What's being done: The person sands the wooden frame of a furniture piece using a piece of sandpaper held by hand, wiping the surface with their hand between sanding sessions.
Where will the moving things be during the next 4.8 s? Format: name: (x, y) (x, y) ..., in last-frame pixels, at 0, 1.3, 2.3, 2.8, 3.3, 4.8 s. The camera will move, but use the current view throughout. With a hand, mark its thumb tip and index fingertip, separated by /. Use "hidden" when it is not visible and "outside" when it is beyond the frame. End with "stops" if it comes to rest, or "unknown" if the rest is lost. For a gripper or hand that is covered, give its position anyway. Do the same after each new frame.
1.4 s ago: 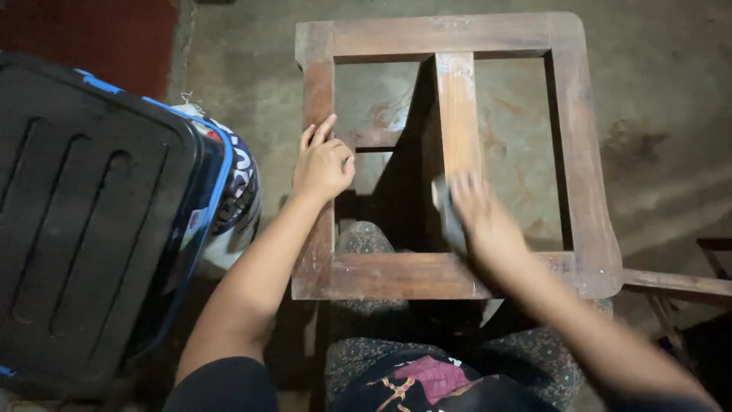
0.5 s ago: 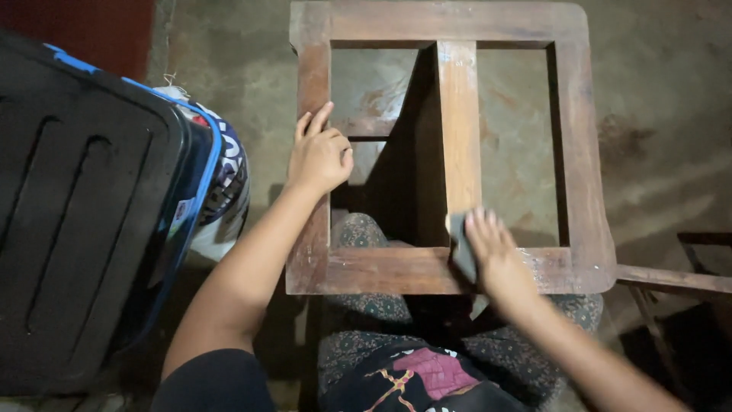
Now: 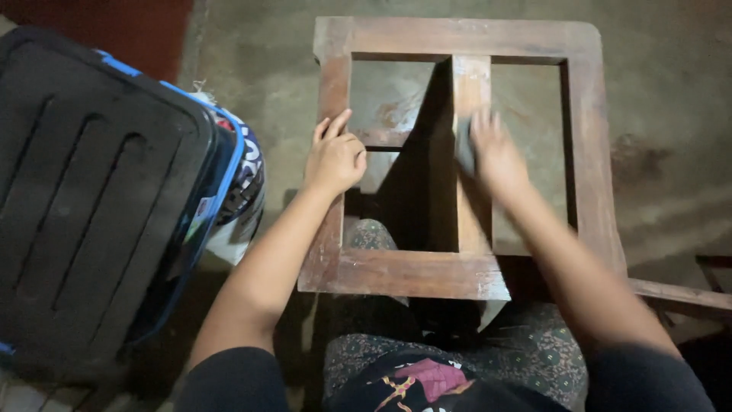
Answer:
folded gray sandpaper: (467, 144) (454, 73) (467, 215) (471, 113) (473, 171) (444, 182)
right hand: (487, 149)/(475, 117) (468, 87)/(466, 53) (476, 227)/(473, 185) (477, 133)/(483, 95) (472, 189)/(484, 146) (459, 193)/(451, 160)

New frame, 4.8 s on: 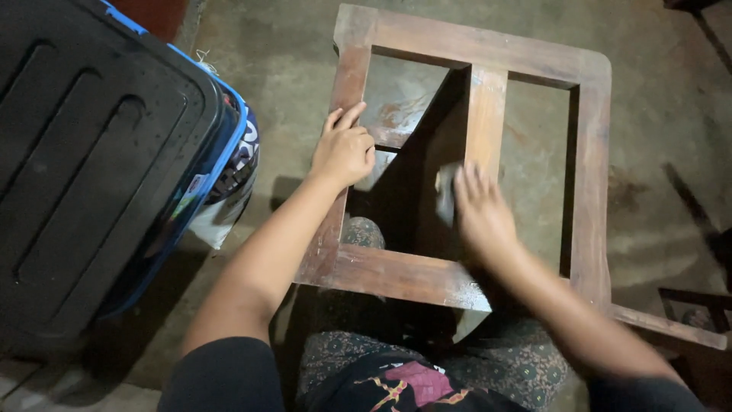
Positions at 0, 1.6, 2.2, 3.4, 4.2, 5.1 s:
folded gray sandpaper: (450, 193) (548, 245) (533, 237) (464, 160) (467, 80) (473, 121)
right hand: (462, 206)/(459, 173) (547, 253)/(553, 253) (535, 248)/(520, 253) (462, 182)/(472, 137) (467, 97)/(479, 64) (472, 145)/(485, 103)

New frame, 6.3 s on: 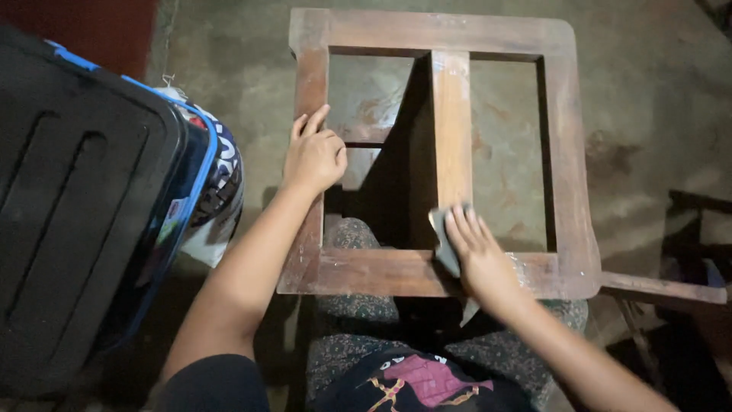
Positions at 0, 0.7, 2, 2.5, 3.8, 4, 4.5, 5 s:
folded gray sandpaper: (447, 238) (466, 207) (485, 235) (400, 240) (365, 250) (360, 249) (363, 246) (370, 255)
left hand: (343, 148)/(341, 152) (346, 149)/(344, 149) (483, 250)/(466, 221) (407, 249)/(388, 232) (368, 258)/(374, 251) (368, 256)/(372, 259) (368, 260)/(357, 252) (377, 261)/(366, 265)
right hand: (462, 246)/(448, 205) (481, 231)/(466, 175) (501, 226)/(504, 221) (517, 243)/(518, 223) (514, 242)/(506, 238) (514, 241)/(504, 238) (513, 241)/(506, 241) (420, 130)/(439, 90)

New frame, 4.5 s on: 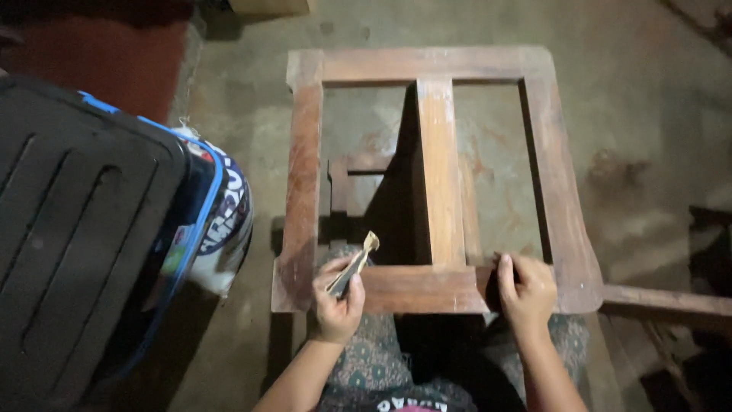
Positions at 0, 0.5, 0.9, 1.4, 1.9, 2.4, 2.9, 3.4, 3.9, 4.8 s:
folded gray sandpaper: (351, 267) (356, 275) (354, 273) (282, 249) (312, 233) (314, 257) (300, 239) (308, 235) (300, 259) (319, 275)
left hand: (357, 281)/(345, 273) (364, 281)/(353, 285) (360, 281)/(346, 283) (294, 253)/(289, 252) (334, 237)/(299, 222) (325, 249)/(297, 243) (303, 230)/(284, 227) (330, 238)/(285, 217) (304, 241)/(283, 254) (326, 249)/(306, 259)
right hand: (506, 259)/(500, 260) (408, 156)/(423, 119) (400, 161)/(418, 124) (435, 212)/(457, 196) (424, 221)/(465, 171) (428, 217)/(463, 169) (419, 180)/(432, 136) (424, 177)/(429, 138) (424, 168)/(456, 130) (426, 167)/(455, 136)

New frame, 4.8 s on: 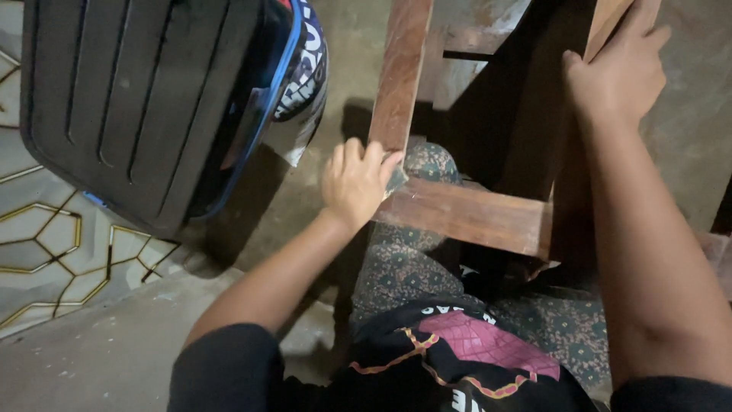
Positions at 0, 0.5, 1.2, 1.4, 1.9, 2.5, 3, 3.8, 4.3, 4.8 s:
folded gray sandpaper: (389, 176) (404, 122) (423, 49) (413, 65) (401, 131) (402, 140) (403, 149) (402, 172) outside outside
left hand: (402, 148)/(377, 155) outside (438, 23)/(403, 7) (433, 17)/(405, 9) (420, 135)/(409, 87) (429, 2)/outside (437, 169)/(406, 110) (437, 192)/(411, 130) outside outside
right hand: (569, 53)/(646, 3) (566, 50)/outside (413, 239)/(437, 158) (424, 235)/(438, 167) (422, 239)/(438, 180) (426, 233)/(438, 174) (428, 237)/(440, 177) (428, 247)/(443, 177) (423, 239)/(439, 176) (423, 242)/(439, 186)

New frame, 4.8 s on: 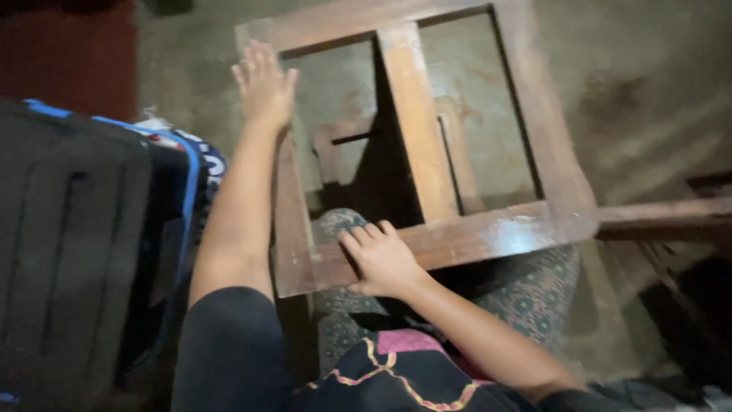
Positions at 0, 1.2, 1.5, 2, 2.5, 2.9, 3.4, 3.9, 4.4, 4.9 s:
folded gray sandpaper: (263, 66) (283, 159) (272, 165) (266, 128) (258, 102) (270, 160) (254, 82) (284, 243) (249, 66) (279, 194)
left hand: (295, 75)/(267, 48) (323, 175)/(289, 145) (312, 180)/(279, 153) (296, 142)/(270, 112) (289, 125)/(270, 100) (296, 180)/(283, 154) (277, 104)/(266, 75) (302, 266)/(293, 230) (274, 88)/(258, 63) (302, 220)/(291, 187)

